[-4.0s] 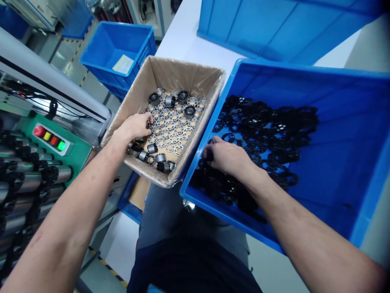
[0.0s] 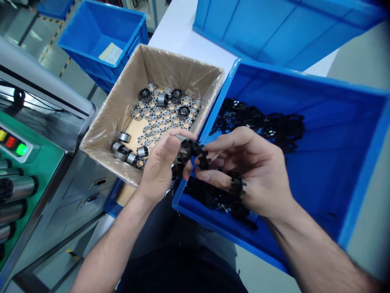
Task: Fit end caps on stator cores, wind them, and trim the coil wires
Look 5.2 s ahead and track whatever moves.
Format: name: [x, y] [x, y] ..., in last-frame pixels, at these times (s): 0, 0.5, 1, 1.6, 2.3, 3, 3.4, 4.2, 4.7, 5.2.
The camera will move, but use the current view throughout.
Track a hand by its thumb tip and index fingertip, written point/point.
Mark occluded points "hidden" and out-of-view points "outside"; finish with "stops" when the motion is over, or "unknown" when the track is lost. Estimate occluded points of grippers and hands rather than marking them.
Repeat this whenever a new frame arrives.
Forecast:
silver stator core: [183, 151] [183, 153] [182, 153] [180, 153] [185, 152] [185, 155] [123, 139] [132, 146] stops
silver stator core: [177, 171] [179, 172] [178, 171] [179, 172] [179, 172] [182, 178] [181, 169] [179, 153] [188, 155] [187, 159]
black plastic end cap: [200, 155] [193, 153] [190, 152] [193, 149] [193, 151] [196, 156] hidden hidden hidden hidden
black plastic end cap: [237, 186] [229, 177] [228, 180] [228, 176] [226, 175] [226, 180] [209, 153] [198, 157] [192, 158] [195, 159]
left hand: [175, 128]/[191, 142] [173, 136]/[194, 143] [173, 136]/[193, 142] [193, 150]/[196, 140] [178, 139]/[197, 138] [184, 145]/[202, 139] [136, 138]/[125, 118] [169, 133]/[195, 142] [184, 137]/[202, 145] [183, 139]/[205, 142]
right hand: [187, 186]/[208, 155] [186, 171]/[196, 148] [184, 174]/[194, 152] [187, 167]/[192, 141] [187, 168]/[197, 142] [189, 169]/[191, 153] [205, 152]/[194, 144] [197, 154]/[195, 148] [196, 153]/[193, 155] [201, 153]/[195, 160]

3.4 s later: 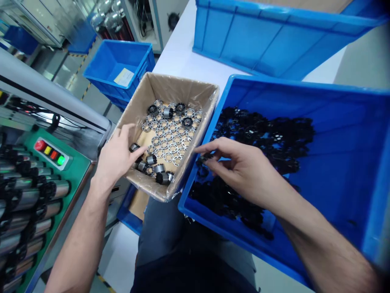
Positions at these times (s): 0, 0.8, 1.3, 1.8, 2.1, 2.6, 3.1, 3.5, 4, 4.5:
silver stator core: [135, 149] [143, 154] stops
silver stator core: [182, 173] [180, 159] [187, 161] [187, 164] [188, 167] [173, 164] [174, 155] [172, 160] [175, 158] [183, 158]
black plastic end cap: [207, 158] [194, 162] [191, 163] [193, 164] [194, 167] hidden hidden hidden hidden hidden
black plastic end cap: hidden hidden hidden hidden hidden hidden hidden [206, 152] [182, 157] [190, 158]
black plastic end cap: hidden hidden hidden hidden hidden hidden hidden [227, 151] [206, 162] [212, 162]
left hand: [145, 147]/[136, 131] [169, 143]/[194, 149] [182, 146]/[200, 152] [181, 147]/[202, 149] [185, 151]/[207, 148] [164, 136]/[184, 148] [175, 140]/[182, 143] [164, 143]/[183, 152] [167, 144]/[187, 143] [178, 147]/[195, 147]
right hand: [204, 158]/[194, 151] [195, 159]/[191, 154] [194, 158]/[191, 160] [198, 159]/[192, 164] [199, 163]/[192, 170] [211, 164]/[207, 160] [211, 161]/[207, 153] [204, 152]/[214, 149] [180, 168]/[179, 146] [180, 167]/[188, 152]

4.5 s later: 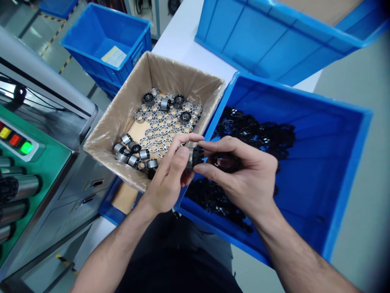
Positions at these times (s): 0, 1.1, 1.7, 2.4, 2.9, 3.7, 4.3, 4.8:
black plastic end cap: [224, 162] hidden [227, 169] [196, 159] [197, 165] hidden hidden hidden
silver stator core: hidden hidden [168, 125] [183, 158] [187, 162] [160, 152] [185, 155] [186, 158]
silver stator core: hidden hidden [171, 145] [182, 175] [184, 180] [173, 172] [179, 175] [181, 176]
black plastic end cap: hidden hidden [240, 174] [217, 163] [219, 171] [227, 165] [199, 156] [196, 158]
left hand: [188, 142]/[201, 143] [144, 138]/[149, 138] [173, 129]/[178, 125] [187, 153]/[202, 145] [192, 158]/[210, 145] [183, 140]/[178, 153] [179, 139]/[193, 147] [187, 142]/[200, 144]
right hand: [185, 165]/[196, 149] [206, 197]/[198, 186] [223, 171]/[230, 166] [196, 155]/[201, 151] [199, 164]/[199, 159] [211, 159]/[234, 162] [193, 171]/[202, 142] [188, 174]/[195, 153]

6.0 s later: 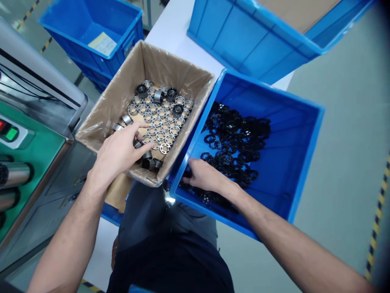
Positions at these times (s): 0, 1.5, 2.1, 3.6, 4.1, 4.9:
black plastic end cap: hidden [195, 136] [187, 145] hidden [174, 146] hidden
black plastic end cap: hidden [222, 155] [212, 160] [193, 144] [191, 142] hidden
left hand: [155, 145]/[150, 128] [174, 125]/[187, 135] [177, 129]/[195, 141] [183, 132]/[192, 130] [197, 139]/[199, 128] [145, 134]/[149, 133]
right hand: [183, 178]/[179, 170] [185, 152]/[199, 133] [183, 161]/[189, 143] [194, 141]/[193, 136] [191, 140]/[187, 140] [184, 182]/[179, 175]

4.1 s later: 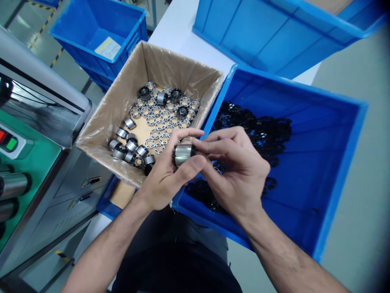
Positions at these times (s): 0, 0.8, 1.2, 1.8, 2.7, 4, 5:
silver stator core: hidden hidden [165, 119] [174, 150] [175, 148] [151, 148] [182, 156]
silver stator core: hidden hidden [163, 134] [169, 170] [171, 170] hidden hidden
black plastic end cap: hidden hidden hidden [205, 163] [195, 153] hidden hidden
black plastic end cap: hidden hidden hidden [227, 167] [216, 161] [233, 168] [189, 157]
left hand: [200, 150]/[203, 135] [148, 138]/[152, 137] [158, 131]/[157, 124] [172, 125]/[185, 143] [172, 130]/[191, 130] [172, 126]/[170, 146] [177, 142]/[195, 150]
right hand: [194, 149]/[188, 150] [189, 189]/[184, 182] [211, 163]/[204, 158] [204, 158]/[199, 155] [199, 147]/[199, 142] [207, 160]/[232, 159] [188, 171]/[184, 168]

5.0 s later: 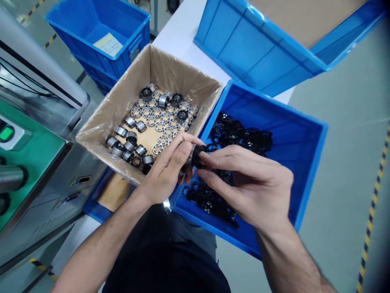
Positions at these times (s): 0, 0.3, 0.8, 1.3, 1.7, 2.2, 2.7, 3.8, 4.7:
silver stator core: hidden hidden hidden [151, 139] [185, 160] [188, 162] [189, 165] [181, 153] [182, 160]
black plastic end cap: hidden hidden [206, 179] [213, 173] [207, 172] [197, 164] [197, 166] hidden [174, 160]
black plastic end cap: hidden hidden hidden [221, 172] [219, 166] [205, 164] [206, 167] [222, 168] [192, 161]
left hand: [188, 142]/[200, 151] [198, 149]/[199, 148] [157, 138]/[146, 115] [166, 139]/[156, 131] [183, 139]/[203, 145] [187, 145]/[202, 149] [189, 147]/[204, 155] [193, 140]/[194, 147] [188, 157]/[191, 155]
right hand: [195, 170]/[196, 166] [203, 167]/[208, 158] [205, 184]/[200, 176] [210, 174]/[212, 166] [203, 167]/[206, 159] [197, 162]/[198, 154] [203, 162]/[200, 159] [208, 172]/[224, 170] [183, 177]/[188, 163]

